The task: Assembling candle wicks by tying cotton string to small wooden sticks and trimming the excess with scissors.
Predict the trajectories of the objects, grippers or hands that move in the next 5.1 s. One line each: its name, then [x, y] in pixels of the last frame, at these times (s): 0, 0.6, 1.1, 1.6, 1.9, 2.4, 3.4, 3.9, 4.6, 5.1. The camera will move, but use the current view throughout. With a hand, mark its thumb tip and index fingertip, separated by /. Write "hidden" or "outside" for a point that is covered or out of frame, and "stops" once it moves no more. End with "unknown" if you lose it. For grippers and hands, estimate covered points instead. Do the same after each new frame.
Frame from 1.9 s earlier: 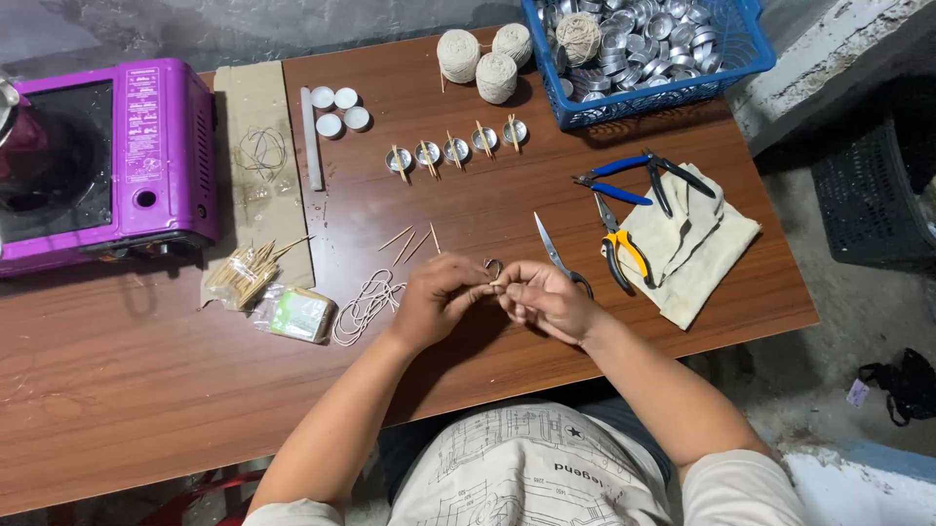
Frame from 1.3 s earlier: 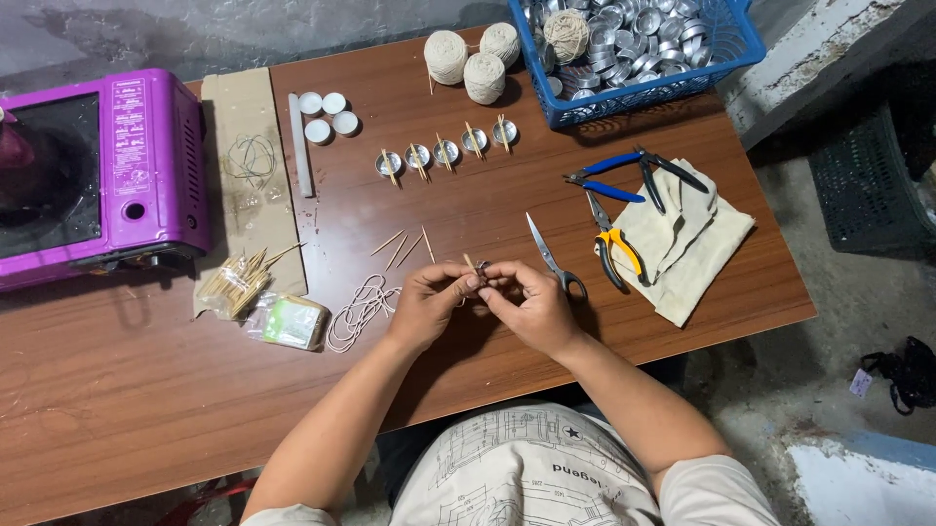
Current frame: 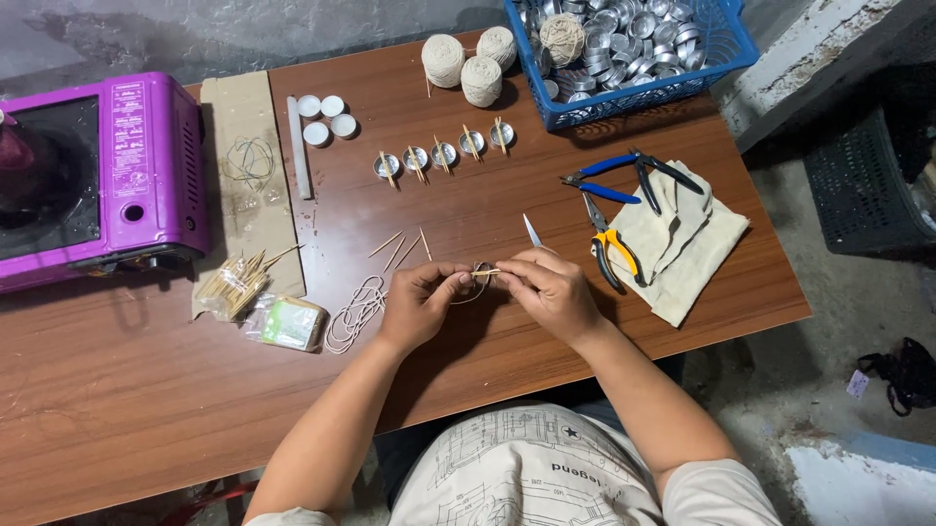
small wooden sticks with wick: [483, 273] [482, 276] [470, 256] [472, 257] [469, 256] [459, 248] [464, 251] [451, 243] [475, 261] [481, 272]
black-handled scissors: [535, 238] [535, 238] [545, 256] [545, 258] [547, 254] [510, 309] [503, 305] [533, 258] [516, 239] [516, 239]
left hand: [469, 276]/[472, 271] [472, 279]/[475, 274] [453, 264]/[456, 262] [453, 264]/[457, 263] [450, 263]/[453, 260] [442, 255]/[444, 252] [446, 259]/[449, 257] [436, 253]/[436, 247] [460, 273]/[460, 263] [469, 290]/[476, 281]
right hand: [502, 273]/[496, 266] [501, 270]/[496, 270] [549, 284]/[552, 256] [555, 298]/[555, 265] [562, 289]/[556, 248] [545, 324]/[511, 313] [534, 320]/[503, 306] [547, 293]/[540, 262] [523, 273]/[516, 259] [489, 274]/[490, 275]

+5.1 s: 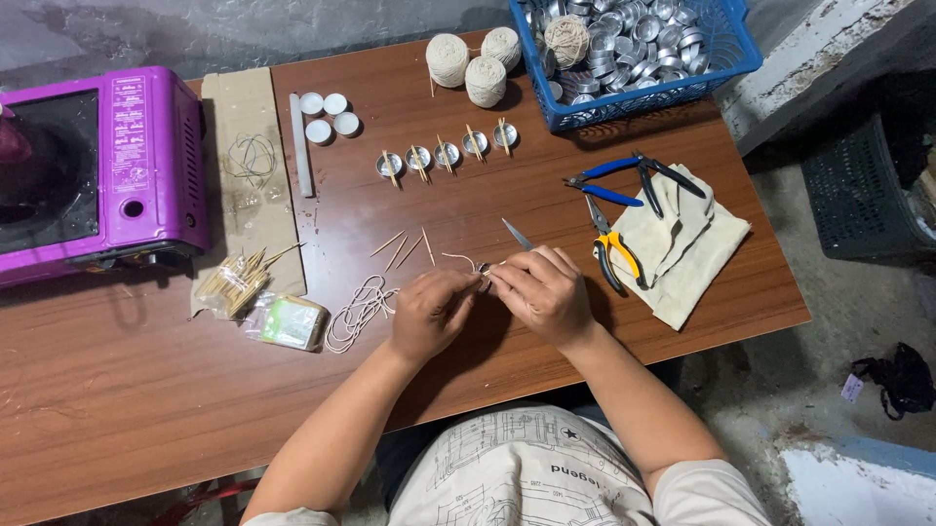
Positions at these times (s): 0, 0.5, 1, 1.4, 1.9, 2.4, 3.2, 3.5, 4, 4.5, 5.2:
small wooden sticks with wick: [484, 272] [487, 273] [488, 272] [487, 272] [490, 273] [478, 272] [453, 255] [465, 259] [477, 275] [481, 282] [483, 285]
yellow and black pliers: [610, 243] [610, 243] [610, 243] [610, 243] [610, 243] [610, 243] [610, 243] [606, 242] [588, 270] [554, 315] [552, 317]
left hand: [472, 289]/[479, 281] [473, 288]/[482, 281] [474, 287]/[480, 280] [473, 284]/[480, 278] [472, 287]/[480, 276] [494, 285]/[500, 277] [467, 268]/[475, 272] [469, 273]/[477, 279] [472, 285]/[482, 295] [473, 289]/[484, 302] [475, 293]/[485, 305]
right hand: [493, 274]/[494, 275] [498, 269]/[495, 271] [496, 271]/[497, 269] [498, 276]/[498, 271] [505, 269]/[498, 269] [495, 275]/[495, 281] [523, 267]/[525, 263] [590, 277]/[617, 233] [605, 284]/[596, 288] [578, 325]/[577, 336] [575, 323]/[577, 334]

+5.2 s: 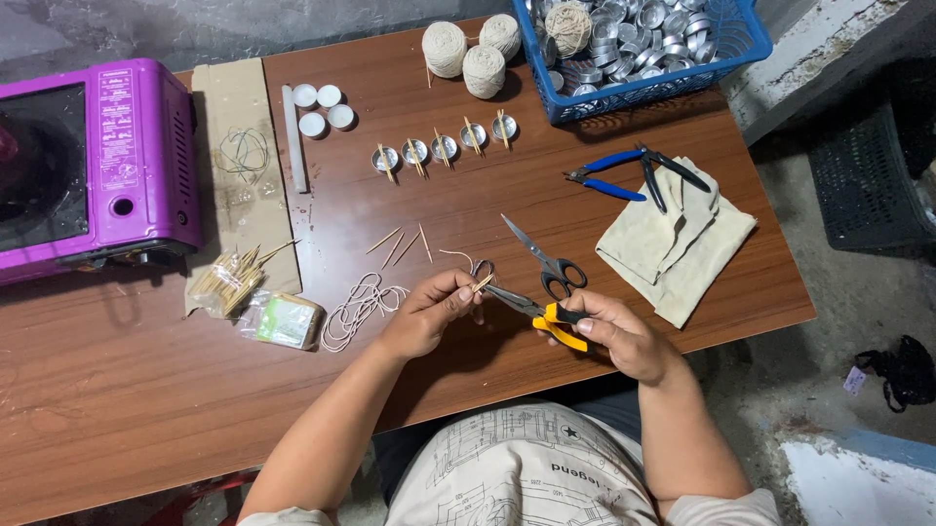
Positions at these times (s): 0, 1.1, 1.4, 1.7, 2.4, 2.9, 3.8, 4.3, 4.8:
small wooden sticks with wick: [481, 283] [480, 290] [471, 294] [460, 300] [462, 280] [440, 274] [459, 274] stops
yellow and black pliers: [551, 319] [543, 319] [534, 322] [525, 324] [526, 311] [531, 295] [528, 285] [522, 289] [522, 294]
left hand: [473, 292]/[483, 303] [472, 289]/[479, 296] [461, 278]/[469, 267] [460, 275]/[457, 245] [457, 269]/[457, 267] [443, 269]/[446, 268] [453, 288]/[450, 283] [457, 292]/[458, 290] [455, 290]/[461, 288]
right hand: [575, 324]/[577, 334] [557, 306]/[554, 321] [550, 310]/[546, 328] [535, 311]/[542, 338] [542, 307]/[544, 326] [549, 298]/[540, 318] [532, 311]/[535, 311] [526, 316]/[530, 315] [523, 321]/[532, 317]

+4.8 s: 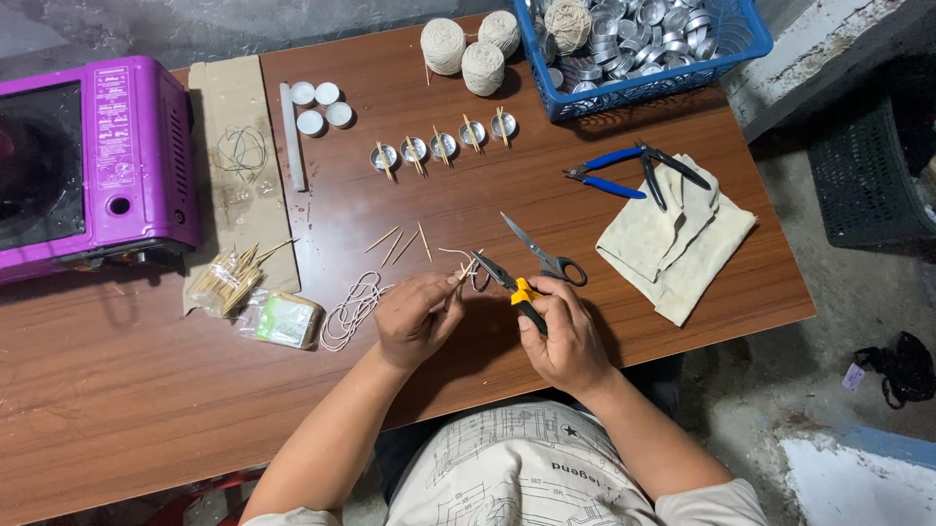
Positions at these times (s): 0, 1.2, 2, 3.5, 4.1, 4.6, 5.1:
small wooden sticks with wick: [464, 273] [489, 274] [487, 280] [485, 276] [481, 281] [477, 280] [464, 284]
yellow and black pliers: [522, 292] [526, 305] [518, 313] [513, 310] [512, 311] [511, 318] [507, 325]
left hand: [455, 288]/[460, 286] [481, 288]/[479, 285] [495, 298]/[496, 291] [494, 313]/[498, 294] [496, 304]/[470, 287] [468, 284]/[457, 271] [466, 279]/[467, 283]
right hand: [523, 319]/[532, 315] [518, 320]/[522, 298] [504, 335]/[501, 323] [508, 339]/[505, 327] [504, 333]/[505, 320] [495, 343]/[491, 333] [496, 348]/[491, 333]

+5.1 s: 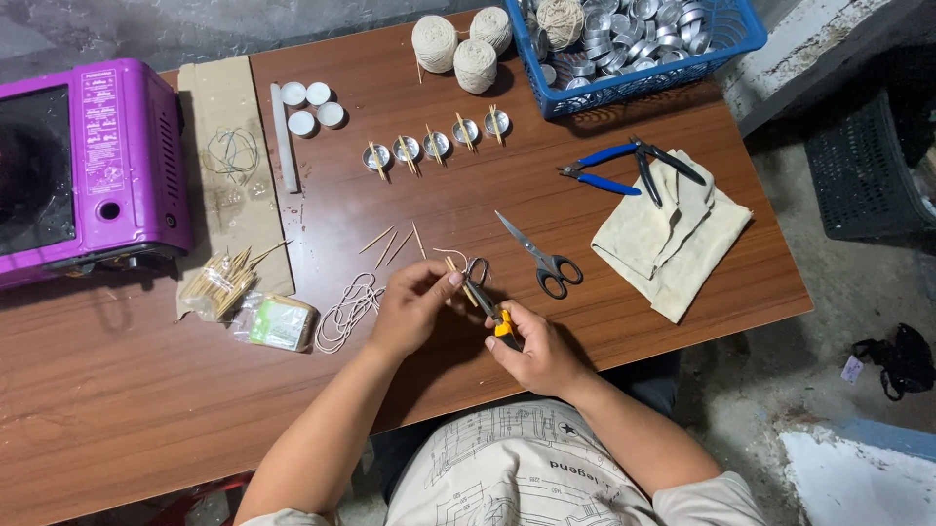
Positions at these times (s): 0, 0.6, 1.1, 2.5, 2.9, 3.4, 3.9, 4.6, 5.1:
small wooden sticks with wick: [461, 282] [473, 289] [475, 282] [469, 265] [481, 271] [493, 281] [501, 288] [504, 305] [505, 312]
yellow and black pliers: [502, 324] [500, 314] [502, 312] [568, 255] stops
left hand: [464, 277]/[465, 281] [449, 275]/[462, 295] [481, 298]/[479, 291] [471, 282]/[471, 279] [479, 290]/[479, 287] [491, 301]/[494, 299] [497, 307]/[499, 305] [497, 325]/[499, 326] [497, 331]/[500, 336]
right hand: [494, 345]/[489, 331] [498, 334]/[498, 317] [498, 334]/[497, 318] [560, 270]/[574, 243] [544, 276]/[544, 249] [511, 292]/[501, 276] [510, 295]/[506, 292] [510, 296]/[497, 292] [508, 300]/[496, 308]

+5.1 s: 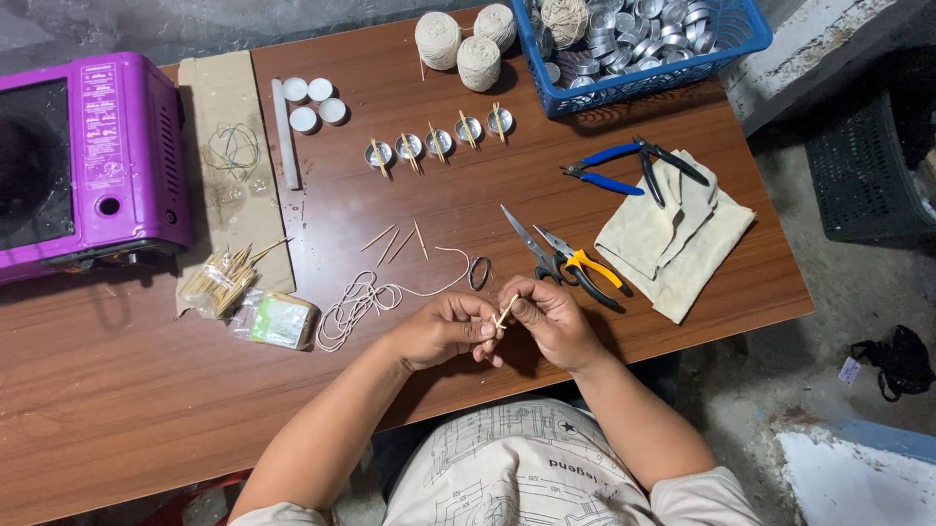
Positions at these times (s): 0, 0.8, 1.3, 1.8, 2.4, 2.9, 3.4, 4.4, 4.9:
small wooden sticks with wick: [506, 311] [505, 303] [507, 293] [507, 293] [499, 283] [506, 285] stops
left hand: [499, 330]/[501, 335] [500, 319]/[501, 321] [501, 311]/[500, 313] [498, 307]/[498, 309] [500, 300]/[497, 289] [502, 302]/[495, 295] [502, 303]/[493, 298] [503, 306]/[493, 309] [503, 308]/[492, 312]
right hand: [510, 300]/[498, 308] [512, 291]/[503, 298] [509, 288]/[502, 284] [510, 288]/[500, 288] [502, 292]/[494, 286] [501, 290]/[500, 296] stops

